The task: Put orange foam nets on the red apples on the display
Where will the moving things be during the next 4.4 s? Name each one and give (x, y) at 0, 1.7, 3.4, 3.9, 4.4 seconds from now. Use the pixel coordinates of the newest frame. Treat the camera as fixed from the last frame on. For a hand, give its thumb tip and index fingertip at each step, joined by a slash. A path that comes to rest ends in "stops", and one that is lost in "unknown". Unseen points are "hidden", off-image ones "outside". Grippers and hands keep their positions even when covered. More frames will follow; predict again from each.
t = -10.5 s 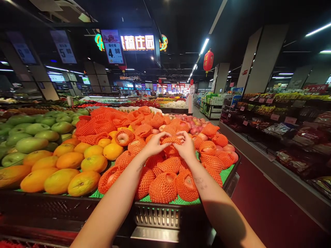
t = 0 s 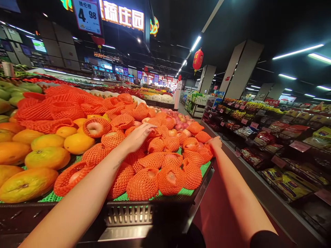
red apple: hidden (215, 138) (165, 134) (163, 135) (167, 129)
right hand: (206, 143)/(216, 138) (215, 132)/(214, 135) (168, 123)/(169, 127) (166, 124)/(167, 127) (171, 122)/(170, 121)

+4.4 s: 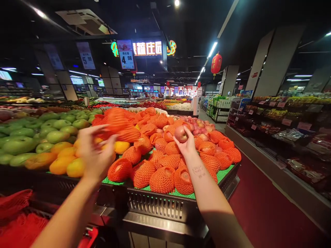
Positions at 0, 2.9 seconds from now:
red apple: (181, 134) (172, 133)
right hand: (184, 127)/(184, 126) (163, 140)/(173, 132)

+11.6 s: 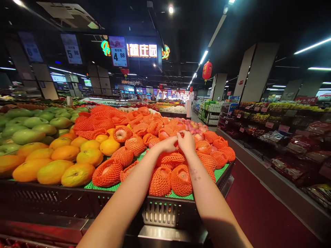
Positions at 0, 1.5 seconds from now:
orange foam net: (174, 154) (172, 143)
left hand: (177, 148)/(183, 144) (166, 131)/(164, 134)

